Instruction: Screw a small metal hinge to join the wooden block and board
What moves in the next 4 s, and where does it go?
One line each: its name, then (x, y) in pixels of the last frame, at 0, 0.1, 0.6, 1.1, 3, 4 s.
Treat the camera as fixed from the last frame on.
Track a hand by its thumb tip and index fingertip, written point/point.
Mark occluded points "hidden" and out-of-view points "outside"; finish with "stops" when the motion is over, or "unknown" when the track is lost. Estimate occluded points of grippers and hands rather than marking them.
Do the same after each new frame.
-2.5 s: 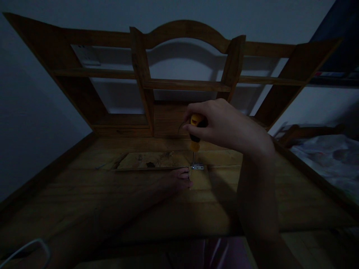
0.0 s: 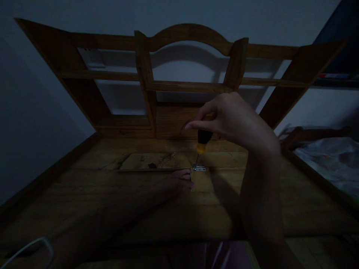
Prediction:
right hand: (188, 125)/(195, 128) (191, 130)/(192, 127) (189, 124)/(192, 124) (186, 124)/(189, 123) (192, 126)/(188, 125) (200, 129)/(190, 125)

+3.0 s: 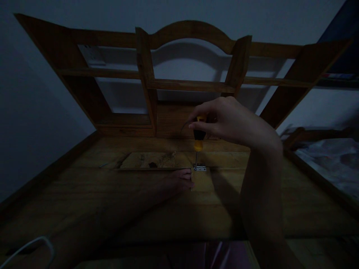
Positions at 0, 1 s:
right hand: (194, 126)/(189, 124) (202, 129)/(192, 125)

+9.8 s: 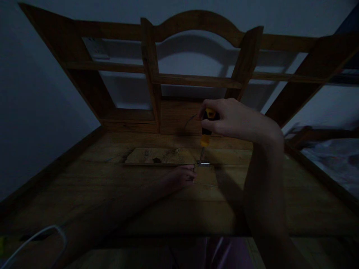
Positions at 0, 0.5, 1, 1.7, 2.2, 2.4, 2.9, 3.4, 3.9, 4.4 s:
right hand: (202, 121)/(200, 121) (202, 121)/(200, 122) (205, 117)/(204, 119) (202, 120)/(201, 119) (202, 123)/(201, 121) (201, 120)/(207, 120) (197, 122)/(203, 120) (194, 121)/(199, 121) (195, 120)/(197, 121) (196, 117)/(201, 120)

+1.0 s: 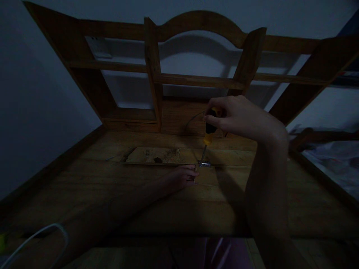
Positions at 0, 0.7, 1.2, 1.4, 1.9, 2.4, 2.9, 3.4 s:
right hand: (207, 118)/(206, 119) (204, 121)/(204, 119) (205, 124)/(204, 122) (204, 121)/(210, 121) (200, 122)/(206, 120) (196, 121)/(201, 121) (198, 120)/(200, 121) (199, 117)/(203, 120)

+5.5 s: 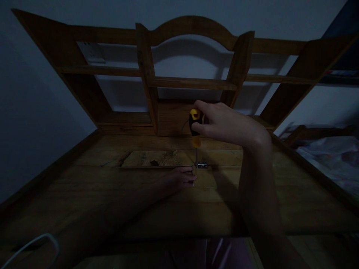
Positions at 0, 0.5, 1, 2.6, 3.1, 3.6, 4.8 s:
right hand: (194, 125)/(195, 119) (191, 122)/(204, 123) (192, 119)/(196, 125) (193, 119)/(200, 122) (187, 116)/(193, 120) (191, 115)/(194, 121) (192, 121)/(197, 122)

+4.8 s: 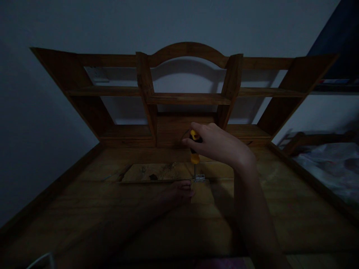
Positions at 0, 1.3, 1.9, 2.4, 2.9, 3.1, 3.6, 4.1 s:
right hand: (186, 140)/(193, 139) (194, 140)/(192, 140) (190, 138)/(191, 142) (190, 135)/(194, 138) (190, 138)/(191, 141) (191, 140)/(194, 142) stops

